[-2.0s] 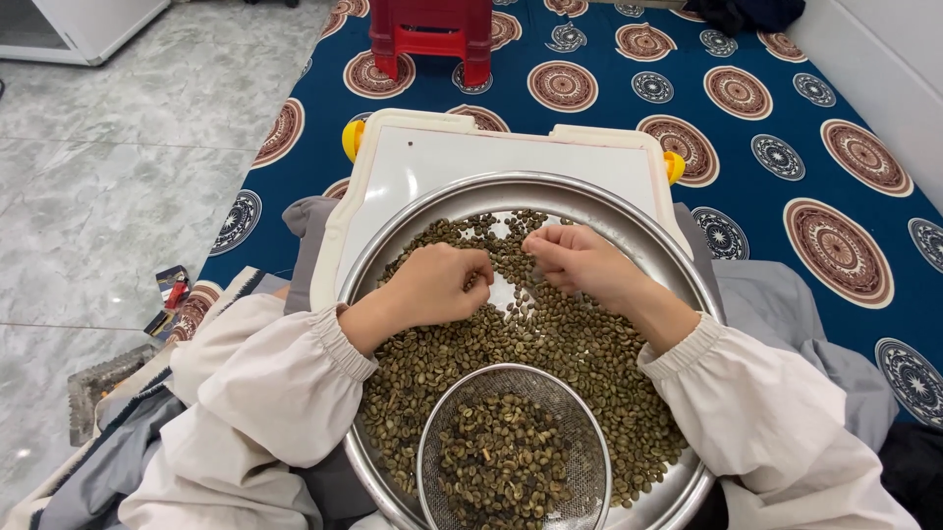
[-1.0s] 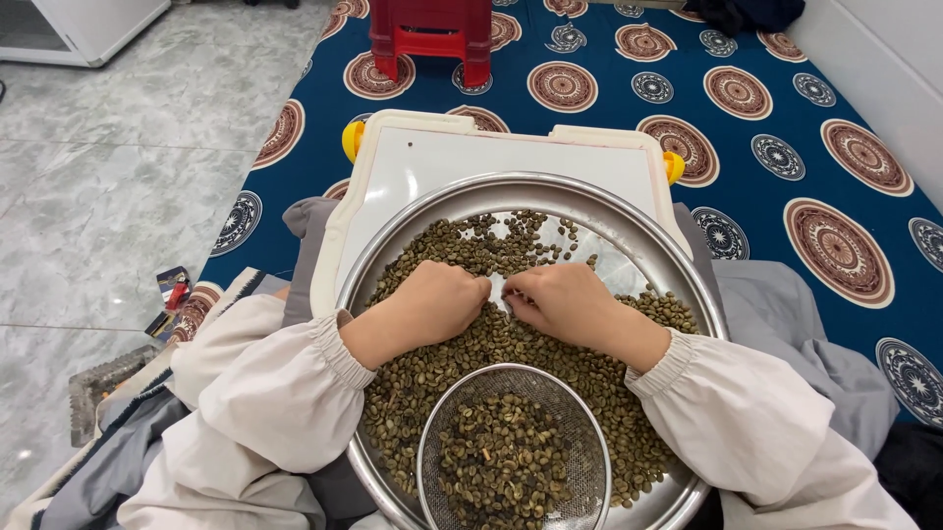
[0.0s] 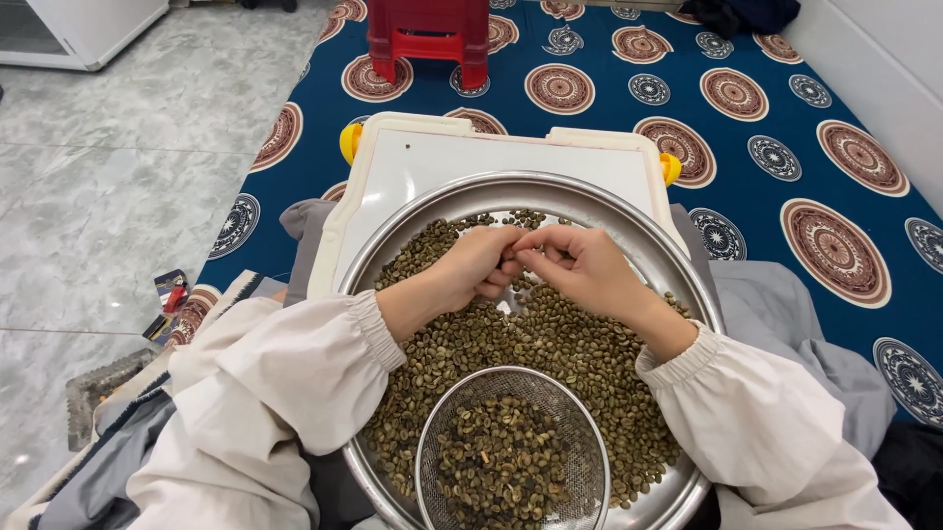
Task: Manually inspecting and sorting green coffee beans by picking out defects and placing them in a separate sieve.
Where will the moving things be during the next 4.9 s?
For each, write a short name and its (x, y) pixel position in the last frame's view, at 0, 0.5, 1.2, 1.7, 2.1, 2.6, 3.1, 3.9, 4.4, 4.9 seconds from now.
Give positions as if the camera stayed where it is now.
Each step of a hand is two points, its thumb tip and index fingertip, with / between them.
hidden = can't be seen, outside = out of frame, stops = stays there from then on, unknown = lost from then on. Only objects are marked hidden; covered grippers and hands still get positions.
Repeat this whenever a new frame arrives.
left hand: (523, 243)/(516, 253) (503, 261)/(501, 260) (497, 261)/(492, 255) (487, 275)/(492, 275) (486, 259)/(484, 250) (484, 271)/(481, 284) (490, 276)/(499, 276) (496, 279)/(502, 279) (501, 288)/(507, 284) (484, 260)/(488, 278)
right hand: (525, 257)/(518, 251) (533, 268)/(518, 260) (536, 275)/(523, 272) (527, 282)/(516, 276) (520, 286)/(515, 281) (544, 264)/(536, 275) (516, 294)/(515, 293) (538, 278)/(525, 274) (537, 289)/(531, 288) (543, 275)/(524, 282)

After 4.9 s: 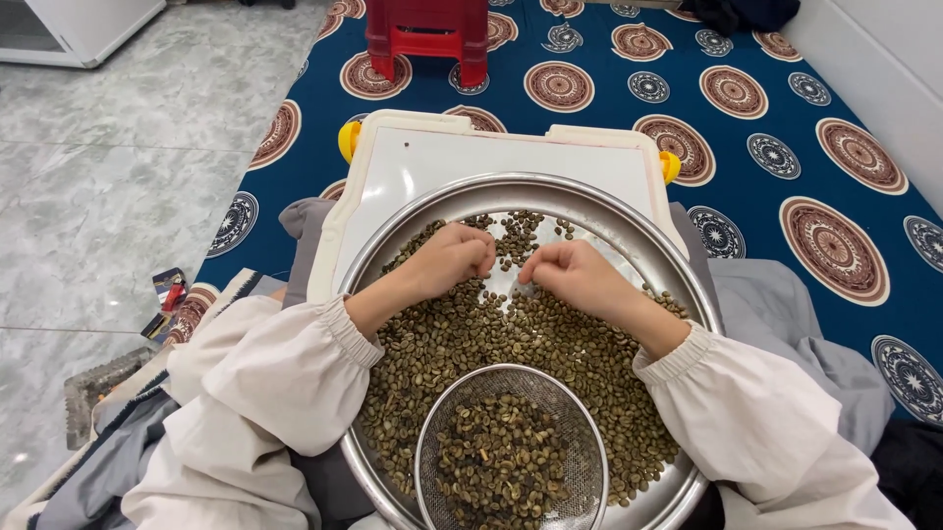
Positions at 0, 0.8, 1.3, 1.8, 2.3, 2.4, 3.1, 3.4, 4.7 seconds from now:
left hand: (481, 260)/(485, 277) (477, 293)/(480, 297) (493, 272)/(490, 280) (509, 279)/(517, 278) (512, 303)/(521, 305) (516, 305)/(522, 306) (511, 269)/(512, 287) (506, 274)/(503, 296) (545, 285)/(542, 289)
right hand: (541, 274)/(521, 281) (549, 247)/(539, 249) (556, 260)/(542, 260) (568, 238)/(553, 258) (557, 290)/(552, 287) (556, 294)/(548, 290) (561, 294)/(554, 287) (545, 314)/(535, 314) (581, 267)/(580, 266)

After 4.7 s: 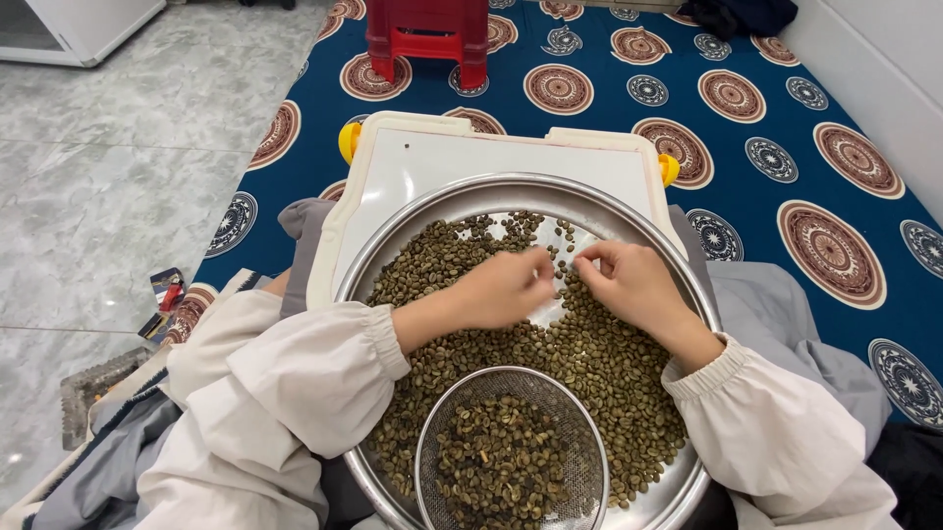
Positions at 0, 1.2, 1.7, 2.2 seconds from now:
left hand: (546, 285)/(543, 289) (510, 257)/(514, 272) stops
right hand: (582, 268)/(581, 267) (590, 252)/(579, 260) (593, 237)/(617, 265) (550, 292)/(569, 312)

